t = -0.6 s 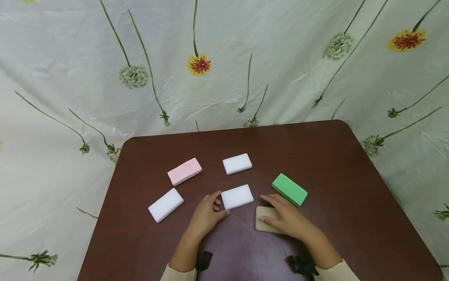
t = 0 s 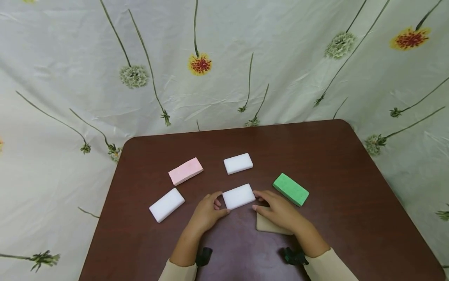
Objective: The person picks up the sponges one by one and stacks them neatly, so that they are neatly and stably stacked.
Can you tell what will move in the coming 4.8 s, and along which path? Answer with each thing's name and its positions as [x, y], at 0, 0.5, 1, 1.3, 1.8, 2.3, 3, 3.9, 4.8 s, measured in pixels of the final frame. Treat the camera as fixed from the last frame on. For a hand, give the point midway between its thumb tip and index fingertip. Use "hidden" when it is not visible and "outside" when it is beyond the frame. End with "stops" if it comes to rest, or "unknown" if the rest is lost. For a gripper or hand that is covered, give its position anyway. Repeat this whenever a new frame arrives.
white sponge: [239, 196] [237, 195] [236, 192] [235, 191] [235, 191] [227, 195] stops
beige sponge: [272, 222] [272, 222] [272, 222] [272, 222] [272, 222] [272, 222] [272, 222] [273, 218] [270, 207]
left hand: [218, 201] [215, 197] [215, 193] [215, 191] stops
right hand: [244, 199] [242, 194] [239, 189] [238, 187] [239, 185] [248, 183] [259, 204] [260, 215] [259, 204]

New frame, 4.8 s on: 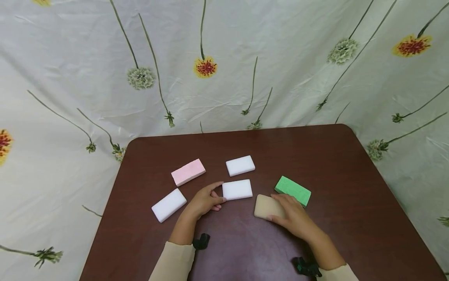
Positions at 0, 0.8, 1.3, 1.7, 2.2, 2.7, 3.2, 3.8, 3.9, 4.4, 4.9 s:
beige sponge: [272, 208] [272, 208] [264, 199] [256, 190] [247, 187] [241, 187] stops
right hand: [261, 206] [270, 208] [261, 201] [255, 192] [246, 188] [240, 186] [236, 186] stops

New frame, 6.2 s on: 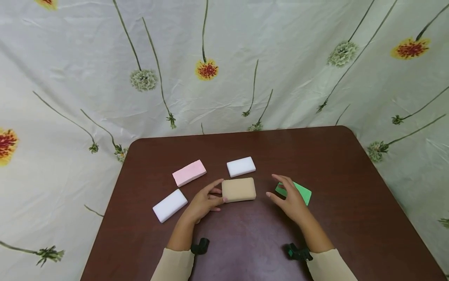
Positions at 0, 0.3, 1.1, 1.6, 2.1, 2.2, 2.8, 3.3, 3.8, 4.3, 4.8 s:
green sponge: [298, 191] [298, 191] [298, 191] [294, 191] [293, 191] [293, 191] [291, 190] [286, 190] [279, 187] [271, 187] [263, 187]
right hand: [260, 184] [268, 185] [286, 190] [293, 194] [295, 196] [295, 196] [293, 195] [288, 193] [282, 190] [273, 190] [265, 188]

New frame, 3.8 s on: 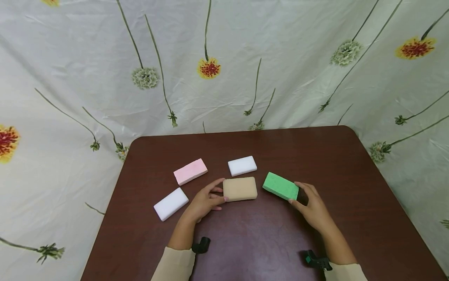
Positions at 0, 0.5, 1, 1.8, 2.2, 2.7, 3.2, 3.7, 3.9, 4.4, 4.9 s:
green sponge: [281, 187] [273, 187] [264, 186] [253, 185] [247, 185] [242, 186] stops
right hand: [283, 190] [275, 189] [266, 188] [255, 185] [249, 184] [244, 184] [242, 184] [243, 184] [244, 184] [244, 182] [251, 175]

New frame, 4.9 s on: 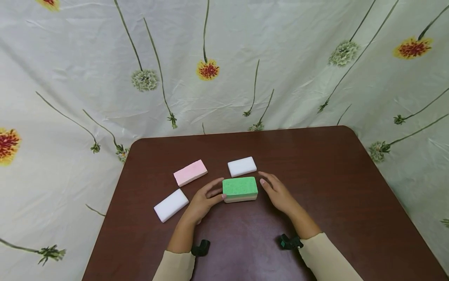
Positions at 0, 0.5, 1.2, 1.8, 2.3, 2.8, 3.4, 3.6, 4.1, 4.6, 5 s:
white sponge: [242, 166] [242, 166] [242, 166] [242, 166] [242, 166] [242, 167] [243, 167] [243, 166] [245, 166] [250, 166] [251, 169]
right hand: [250, 176] [252, 173] [248, 167] [245, 162] [242, 163] [242, 164] [243, 165] [244, 165] [246, 166] [252, 168] [253, 170]

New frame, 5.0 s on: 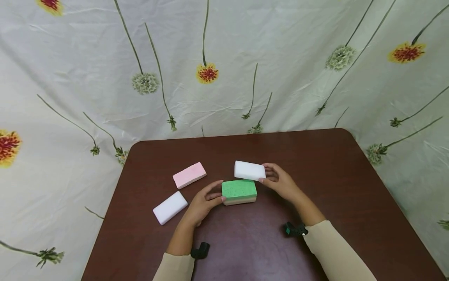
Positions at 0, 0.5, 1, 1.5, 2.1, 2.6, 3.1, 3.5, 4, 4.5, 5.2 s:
white sponge: [250, 171] [245, 179] [241, 185] stops
left hand: [216, 189] [216, 189] [216, 189] [216, 190] [216, 188] [216, 189] [216, 189] [215, 188] [202, 187] [189, 188] [169, 196]
right hand: [252, 172] [248, 179] [245, 184] stops

